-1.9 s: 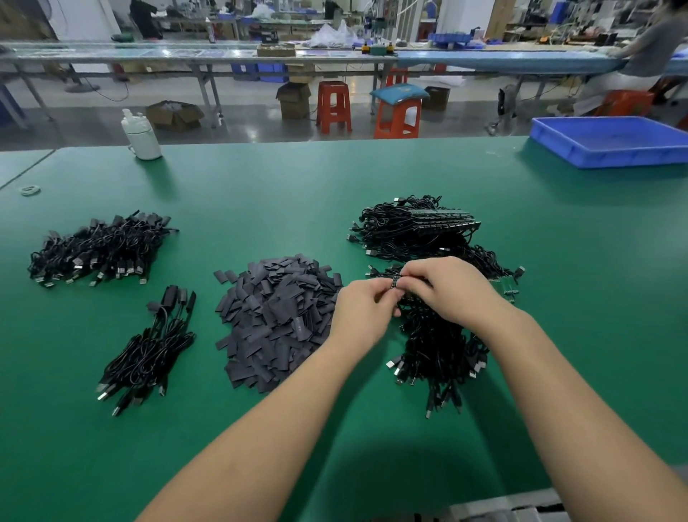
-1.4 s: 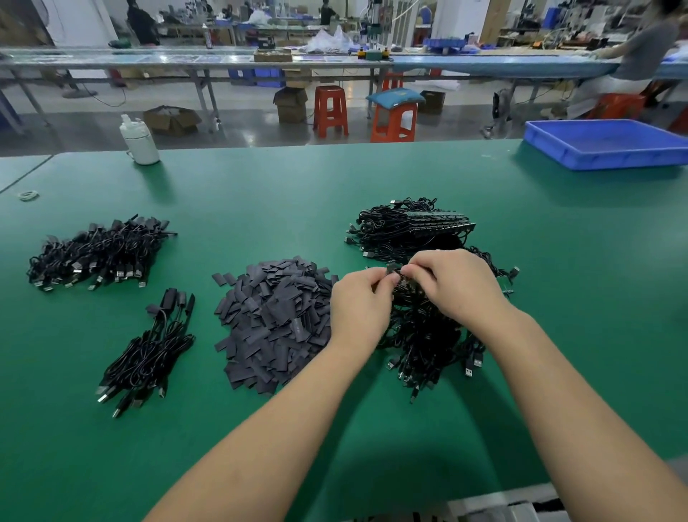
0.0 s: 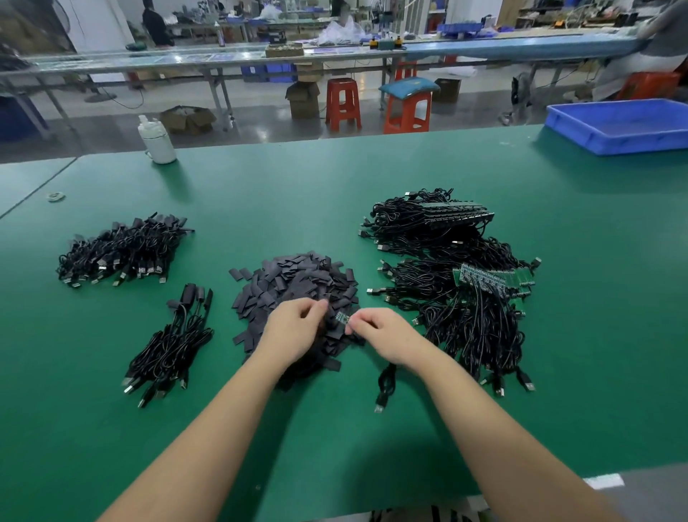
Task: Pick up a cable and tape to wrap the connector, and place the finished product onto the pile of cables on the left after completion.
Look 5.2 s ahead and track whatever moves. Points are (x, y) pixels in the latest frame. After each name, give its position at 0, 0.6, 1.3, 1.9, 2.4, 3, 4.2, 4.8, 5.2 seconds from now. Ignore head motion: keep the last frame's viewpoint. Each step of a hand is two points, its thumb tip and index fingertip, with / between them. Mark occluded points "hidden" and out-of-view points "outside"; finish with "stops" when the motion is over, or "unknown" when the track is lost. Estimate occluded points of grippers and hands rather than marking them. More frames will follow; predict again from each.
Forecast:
black USB cable with small circuit board: (388, 371) (394, 398) stops
black heat-shrink sleeve: hidden (297, 349) (329, 343) (326, 345) (326, 349) (328, 352) (341, 357) stops
left hand: (325, 301)/(324, 319) (306, 344)/(294, 340) (325, 347)/(332, 337) (323, 348)/(327, 338) (328, 353)/(332, 339) (328, 350)/(331, 337) (346, 357)/(352, 345) (341, 350)/(346, 341) (342, 356)/(346, 346)
right hand: (350, 320)/(346, 337) (356, 340)/(347, 348) (348, 349)/(344, 359) (352, 345)/(343, 356) (348, 350)/(347, 369) (348, 354)/(342, 367) stops

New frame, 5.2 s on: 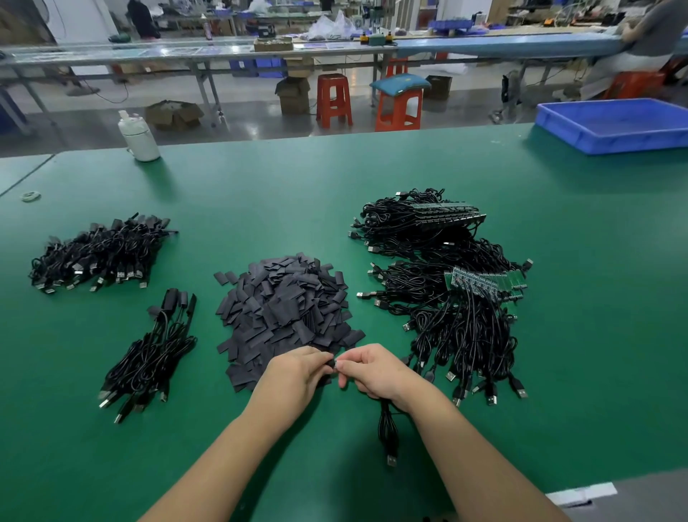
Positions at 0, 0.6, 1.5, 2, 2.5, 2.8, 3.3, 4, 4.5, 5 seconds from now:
circuit board strip with attached black cables: (469, 325) (469, 325) (469, 325) (469, 325) (469, 325) (469, 325) (464, 322) (457, 328) (442, 323) (456, 311)
black USB cable with small circuit board: (386, 413) (386, 414) (385, 415) (381, 413) (377, 413) (335, 365) (180, 334) hidden hidden hidden
black heat-shrink sleeve: (330, 364) (331, 365) (330, 355) (330, 349) (325, 351) (339, 294) (189, 274) hidden hidden hidden
left hand: (330, 365)/(334, 354) (332, 368)/(338, 355) (321, 371)/(331, 358) (326, 352)/(326, 332) (330, 349)/(329, 313) (335, 360)/(340, 350) (197, 322)/(190, 320) (349, 302)/(349, 290) (413, 270)/(412, 284) (357, 231)/(367, 225)
right hand: (337, 364)/(330, 373) (339, 362)/(327, 372) (340, 365)/(332, 370) (343, 356)/(335, 366) (338, 357)/(331, 363) (337, 319)/(329, 314) (410, 272)/(404, 261) (433, 267)/(432, 271) (414, 258)/(409, 260) (445, 227)/(438, 233)

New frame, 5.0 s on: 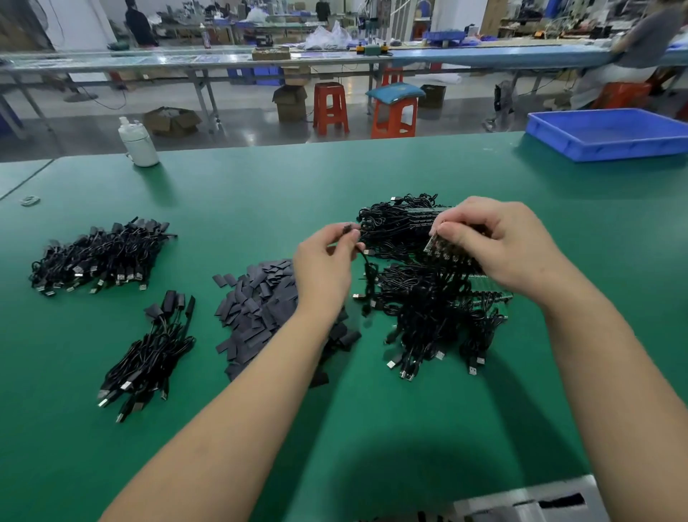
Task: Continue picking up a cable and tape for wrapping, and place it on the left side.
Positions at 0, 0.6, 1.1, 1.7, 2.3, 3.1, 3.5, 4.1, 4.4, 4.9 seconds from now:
circuit board strip with attached black cables: (446, 307) (448, 326) (453, 316) stops
black USB cable with small circuit board: (370, 274) (362, 331) (389, 366) (385, 397) (382, 405) (386, 405) stops
black heat-shrink sleeve: hidden hidden hidden hidden (300, 337) (309, 357) (308, 357) (311, 366) (321, 368) (326, 367)
left hand: (353, 233)/(363, 227) (356, 286)/(354, 285) (329, 299)/(323, 318) (322, 326)/(323, 324) (304, 342)/(309, 328) (308, 358)/(314, 346) (308, 361)/(313, 345) (310, 365)/(316, 352) (324, 368)/(328, 354) (327, 367)/(332, 362)
right hand: (435, 228)/(429, 233) (410, 255)/(409, 248) (343, 314)/(338, 320) (344, 348)/(339, 345) (333, 353)/(327, 351) (338, 356)/(327, 359) (336, 360)/(328, 366) stops

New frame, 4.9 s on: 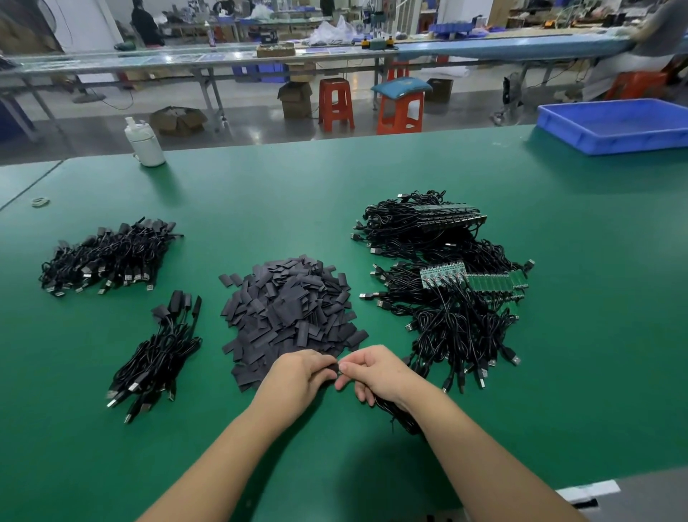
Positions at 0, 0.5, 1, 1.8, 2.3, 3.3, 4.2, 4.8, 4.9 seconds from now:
circuit board strip with attached black cables: (462, 317) (462, 317) (462, 317) (462, 317) (462, 317) (455, 326) (423, 327) (433, 327) (442, 323)
black USB cable with small circuit board: (394, 410) (394, 411) (394, 413) (393, 413) (349, 373) (171, 341) hidden hidden hidden
black heat-shrink sleeve: (332, 368) (336, 366) (338, 368) (323, 339) (312, 319) (180, 284) hidden hidden hidden
black USB cable with small circuit board: hidden hidden hidden hidden hidden hidden (377, 344) (365, 329) (356, 321)
left hand: (334, 368)/(339, 363) (336, 366)/(344, 357) (335, 368)/(327, 371) (320, 375)/(330, 360) (313, 331)/(305, 309) (174, 315)/(165, 324) (378, 287)/(375, 298) (357, 270)/(361, 289) (353, 269)/(355, 283)
right hand: (339, 364)/(334, 369) (346, 370)/(329, 362) (348, 371)/(338, 349) (344, 368)/(328, 364) (320, 333)/(319, 327) (434, 274)/(441, 257) (377, 277)/(380, 285) (398, 265)/(397, 277) (419, 263)/(419, 272)

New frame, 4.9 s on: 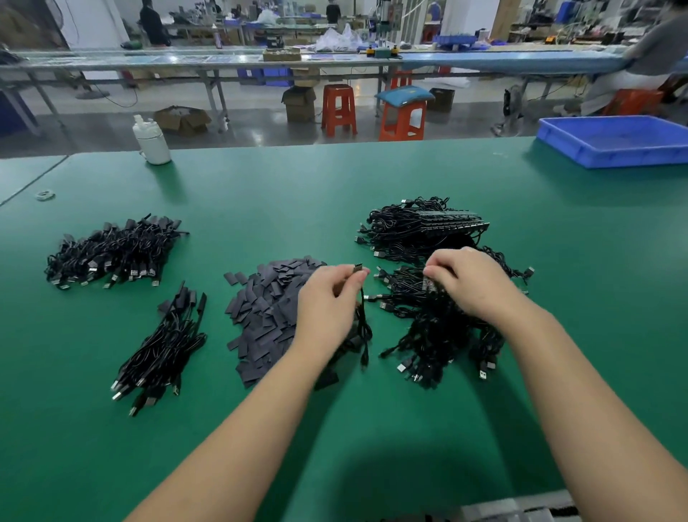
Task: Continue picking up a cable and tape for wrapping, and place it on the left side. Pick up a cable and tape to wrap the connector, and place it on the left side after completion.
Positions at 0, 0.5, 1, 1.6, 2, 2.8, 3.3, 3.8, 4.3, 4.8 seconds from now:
circuit board strip with attached black cables: (446, 325) (462, 318) stops
black USB cable with small circuit board: (363, 321) (383, 343) (390, 379) (390, 408) (394, 409) stops
black heat-shrink sleeve: hidden hidden hidden (314, 326) (314, 353) (318, 357) (322, 352) (322, 355) (323, 355) (321, 366)
left hand: (362, 269)/(363, 283) (362, 280)/(355, 283) (315, 311)/(310, 325) (314, 329)/(318, 323) (315, 359)/(314, 341) (317, 359)/(319, 345) (316, 354)/(319, 345) (317, 356)/(321, 349) (320, 358)/(323, 348) (322, 365)/(328, 352)
right hand: (425, 266)/(424, 275) (395, 262)/(379, 271) (345, 326)/(340, 333) (340, 356)/(336, 350) (340, 362)/(334, 358) (342, 363)/(335, 360) (343, 361)/(336, 359) (343, 362)/(336, 360) (343, 362)/(336, 360) (338, 369)/(333, 370)

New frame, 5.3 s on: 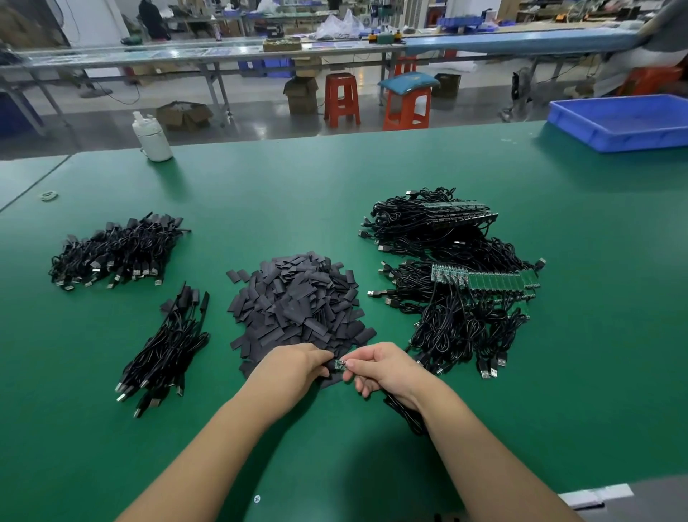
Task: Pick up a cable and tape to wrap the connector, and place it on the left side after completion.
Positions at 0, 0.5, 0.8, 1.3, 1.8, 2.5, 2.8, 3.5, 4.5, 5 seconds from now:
left hand: (331, 362)/(334, 350) (339, 363)/(343, 351) (336, 363)/(342, 353) (339, 363)/(344, 353) (334, 371)/(340, 358) (335, 373)/(339, 365) (334, 367)/(340, 365) (332, 379)/(337, 366) (337, 368)/(339, 361) (324, 373)/(328, 359)

